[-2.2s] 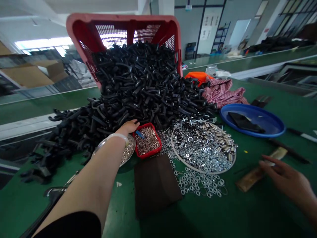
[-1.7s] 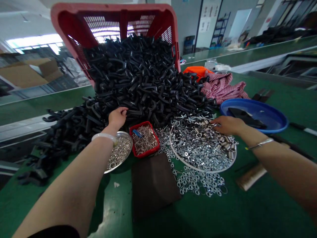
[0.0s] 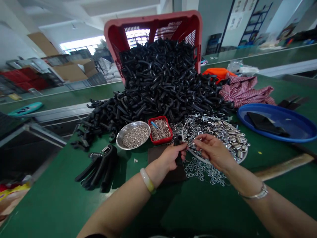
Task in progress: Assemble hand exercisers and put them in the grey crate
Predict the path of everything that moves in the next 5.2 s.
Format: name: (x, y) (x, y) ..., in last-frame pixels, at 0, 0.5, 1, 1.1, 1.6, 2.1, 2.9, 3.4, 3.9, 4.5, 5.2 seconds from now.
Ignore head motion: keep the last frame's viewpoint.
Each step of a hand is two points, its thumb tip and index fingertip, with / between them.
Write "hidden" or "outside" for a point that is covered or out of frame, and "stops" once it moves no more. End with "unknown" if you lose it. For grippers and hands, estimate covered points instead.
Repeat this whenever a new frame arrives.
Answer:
black plastic exerciser handle: (178, 149) (171, 153) (174, 157) (173, 157) (173, 163) (173, 163) (167, 156) (173, 159) (172, 164) (166, 160) (160, 157)
small metal adjusting screw: (194, 141) (182, 145) (179, 143) (178, 143) (173, 141) (173, 141) (174, 145) (175, 147) hidden hidden hidden
left hand: (188, 144)/(187, 144) (177, 145)/(177, 146) (177, 148)/(176, 149) (175, 147)/(174, 148) (177, 152)/(178, 155) (177, 152)/(177, 157) (166, 143)/(170, 147) (173, 145)/(176, 150) (173, 144)/(176, 150) (169, 144)/(170, 148) (160, 143)/(166, 149)
right hand: (195, 141)/(196, 139) (186, 148)/(185, 143) (179, 144)/(180, 139) (178, 145)/(179, 139) (172, 143)/(172, 138) (172, 146)/(171, 141) (203, 139)/(200, 138) (181, 141)/(177, 140) (177, 151)/(172, 144) (206, 124)/(208, 124) (170, 149)/(167, 143)

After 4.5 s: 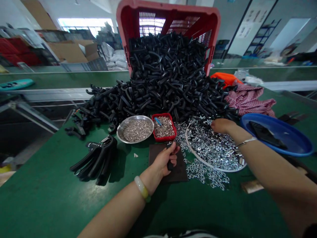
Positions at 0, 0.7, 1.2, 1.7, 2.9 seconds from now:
black plastic exerciser handle: (170, 159) (166, 155) (164, 152) (167, 152) (169, 144)
silver metal spring: hidden (173, 143) (167, 138) (160, 138) hidden
left hand: (175, 143)/(175, 147) (166, 141)/(172, 147) (158, 141)/(169, 151) (163, 141)/(171, 147) (167, 135)/(169, 143)
right hand: (211, 127)/(212, 127) (180, 148)/(176, 142) (175, 166)/(167, 157) (173, 156)/(170, 149) (172, 141)/(172, 143)

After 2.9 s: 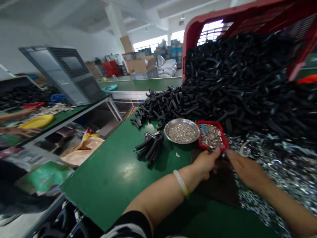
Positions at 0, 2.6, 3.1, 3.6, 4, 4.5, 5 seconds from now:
black plastic exerciser handle: (221, 156) (216, 169) (217, 171) (212, 168) (210, 168) (210, 165) (234, 156)
wooden-handled hammer: hidden hidden hidden outside (281, 188) outside hidden
silver metal spring: hidden (229, 173) (229, 173) (229, 172) (228, 172) (226, 168) (237, 167)
left hand: (221, 146)/(221, 155) (223, 160)/(221, 161) (225, 165)/(220, 164) (220, 181)/(214, 161) (219, 181)/(213, 161) (222, 179)/(213, 159) (251, 175)/(234, 149)

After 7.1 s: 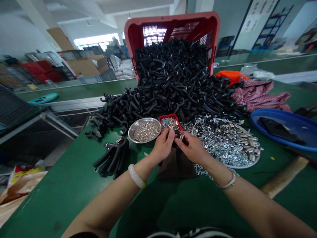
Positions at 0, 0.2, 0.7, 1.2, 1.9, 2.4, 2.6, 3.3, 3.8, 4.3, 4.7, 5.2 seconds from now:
black plastic exerciser handle: (178, 155) (178, 156) (177, 157) (180, 151) (173, 157) (168, 156) (168, 156) (170, 156) (174, 160) (173, 160) (171, 159) (174, 157)
black plastic exerciser handle: (173, 138) (172, 141) (175, 144) (176, 138) (176, 145) (171, 145) (171, 145) (176, 144) (180, 144) (178, 144) stops
silver metal spring: (181, 138) (180, 138) (180, 142) (181, 147) (182, 151) stops
left hand: (174, 131)/(174, 136) (172, 131)/(174, 137) (176, 134)/(176, 143) (188, 154)/(174, 133) (179, 165)/(175, 141) (168, 128)/(167, 129) (169, 128)/(168, 128) (173, 146)/(172, 146) (177, 146)/(175, 146) (176, 149)/(172, 148) (176, 168)/(175, 147) (178, 167)/(176, 142)
right hand: (176, 139)/(177, 139) (175, 140)/(177, 141) (175, 145)/(175, 146) (178, 136)/(177, 141) (174, 128)/(174, 128) (176, 127)/(173, 126) (177, 129)/(174, 128) (185, 143)/(182, 143) (186, 145)/(185, 146) (186, 146)/(185, 148) (190, 155)/(183, 147) (259, 168)/(269, 158)

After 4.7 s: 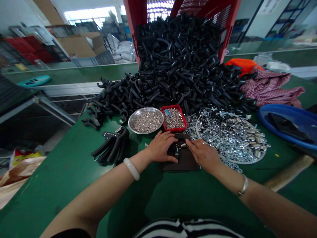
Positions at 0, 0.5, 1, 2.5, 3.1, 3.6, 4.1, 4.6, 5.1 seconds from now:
black plastic exerciser handle: (172, 152) (175, 151) (175, 149) (174, 151) (169, 137) stops
black plastic exerciser handle: (179, 138) (179, 139) (180, 138) (178, 139) (175, 152) (172, 153) stops
wooden-handled hammer: (290, 173) (290, 177) hidden (303, 189) (292, 181) stops
small blue-handled tool: (168, 113) (168, 113) (168, 113) (168, 113) (168, 113) (168, 114) (188, 113) (192, 135) (190, 132)
small metal adjusting screw: (176, 149) (178, 149) (178, 148) hidden (173, 140) stops
left hand: (178, 162)/(178, 141) (181, 161)/(179, 135) (181, 161)/(178, 136) (178, 156)/(176, 140) (172, 137)/(167, 139) (172, 142)/(170, 132) stops
right hand: (193, 149)/(186, 141) (262, 165)/(274, 157) unknown

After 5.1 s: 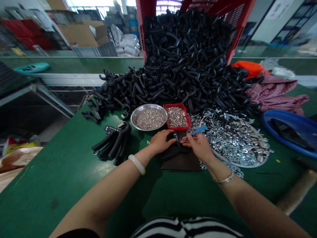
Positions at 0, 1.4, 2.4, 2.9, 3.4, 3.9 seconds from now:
black plastic exerciser handle: (171, 136) (171, 136) (171, 136) (169, 143) stops
small blue-handled tool: (198, 132) (199, 135) (206, 122) (182, 107) stops
left hand: (176, 139)/(174, 131) (176, 140)/(174, 131) (175, 140)/(173, 131) (159, 125)/(155, 122) (154, 122)/(151, 122) (155, 121)/(153, 121)
right hand: (186, 133)/(187, 136) (187, 136)/(187, 137) (192, 122)/(190, 126) (179, 115)/(181, 117) (159, 121)/(157, 120) (169, 120)/(169, 121)

